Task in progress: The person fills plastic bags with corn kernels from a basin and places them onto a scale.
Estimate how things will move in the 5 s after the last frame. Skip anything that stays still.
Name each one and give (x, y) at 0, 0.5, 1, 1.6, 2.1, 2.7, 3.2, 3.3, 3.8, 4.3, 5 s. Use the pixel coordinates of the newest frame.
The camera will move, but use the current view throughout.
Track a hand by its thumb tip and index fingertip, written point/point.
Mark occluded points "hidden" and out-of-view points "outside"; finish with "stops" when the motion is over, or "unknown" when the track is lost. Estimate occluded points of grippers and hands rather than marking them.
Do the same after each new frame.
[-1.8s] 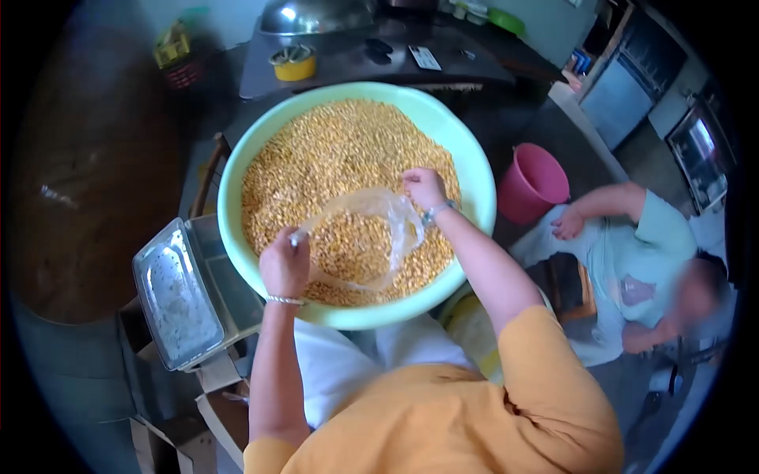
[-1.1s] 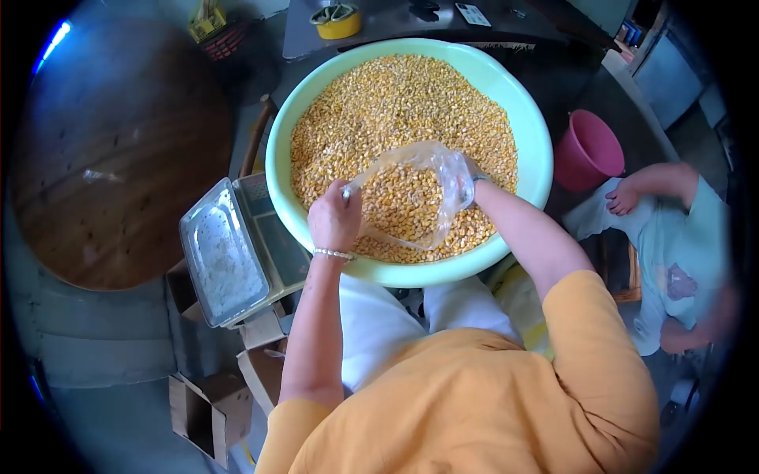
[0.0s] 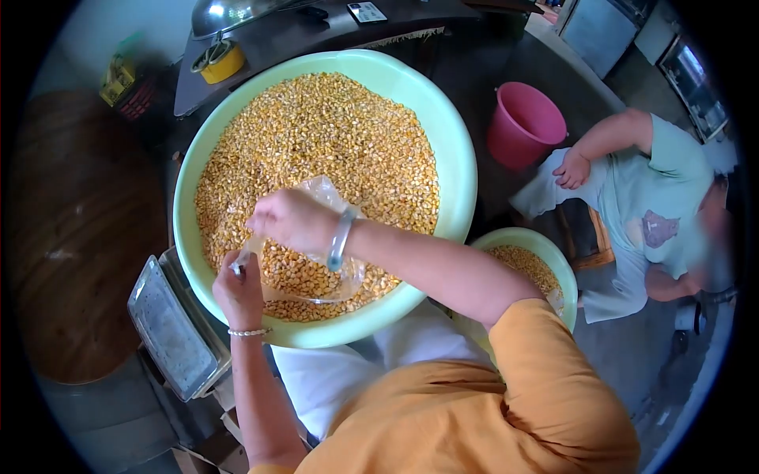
clear plastic bag of corn kernels: (306, 258) (311, 229) (311, 248) (300, 254) (321, 241) (326, 241) (313, 245) (311, 246) (307, 264) (299, 252) (289, 223)
left hand: (249, 255)/(247, 256) (239, 258)/(238, 254) (253, 264)/(247, 252) (262, 265)/(249, 251) (266, 263)/(255, 248) (264, 264)/(252, 248) (261, 263)/(253, 251) (258, 261)/(251, 250) (246, 259)/(249, 250) (235, 254)/(240, 246) (193, 179)/(212, 181)
right hand: (247, 225)/(264, 232) (266, 279)/(271, 274) (357, 218)/(359, 218) (317, 237)/(318, 242) (341, 160)/(328, 158) (350, 205)/(354, 202) (358, 161)/(367, 169) (350, 141)/(358, 156) (269, 242)/(272, 241) (359, 232)/(353, 218) (366, 191)/(358, 185)

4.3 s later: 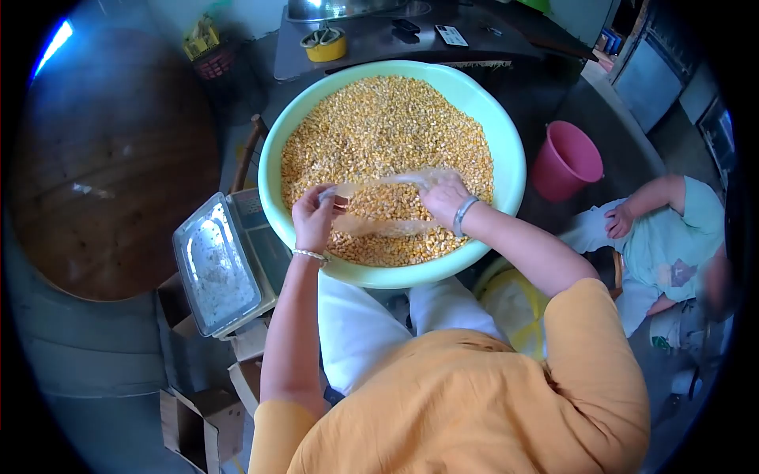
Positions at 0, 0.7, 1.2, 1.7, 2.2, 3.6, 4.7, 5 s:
clear plastic bag of corn kernels: (382, 205) (390, 173) (384, 160) (390, 205) (381, 203) (379, 211) (381, 206) (385, 204)
left hand: (331, 191)/(335, 187) (338, 114)/(347, 121) (307, 128)/(304, 122) (333, 214)/(328, 223) (296, 188)/(304, 202) (338, 203)/(334, 215) (336, 203)/(338, 204) (338, 200)/(341, 203)
right hand: (431, 202)/(428, 191) (446, 169)/(440, 164) (454, 123)/(450, 116) (445, 181)/(426, 167) (429, 239)/(413, 242) (406, 180)/(412, 182) (365, 173)/(368, 179) (391, 168)/(379, 160)

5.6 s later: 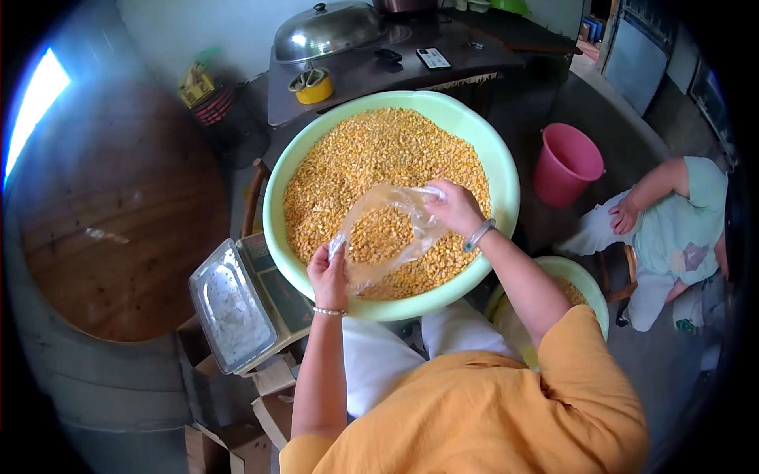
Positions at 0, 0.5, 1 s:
clear plastic bag of corn kernels: (385, 235) (387, 242) (361, 221)
left hand: (339, 245)/(342, 245) (340, 244)/(342, 249) (292, 185)/(302, 196)
right hand: (426, 205)/(429, 188) (440, 211)/(442, 218) (413, 154)/(404, 165)

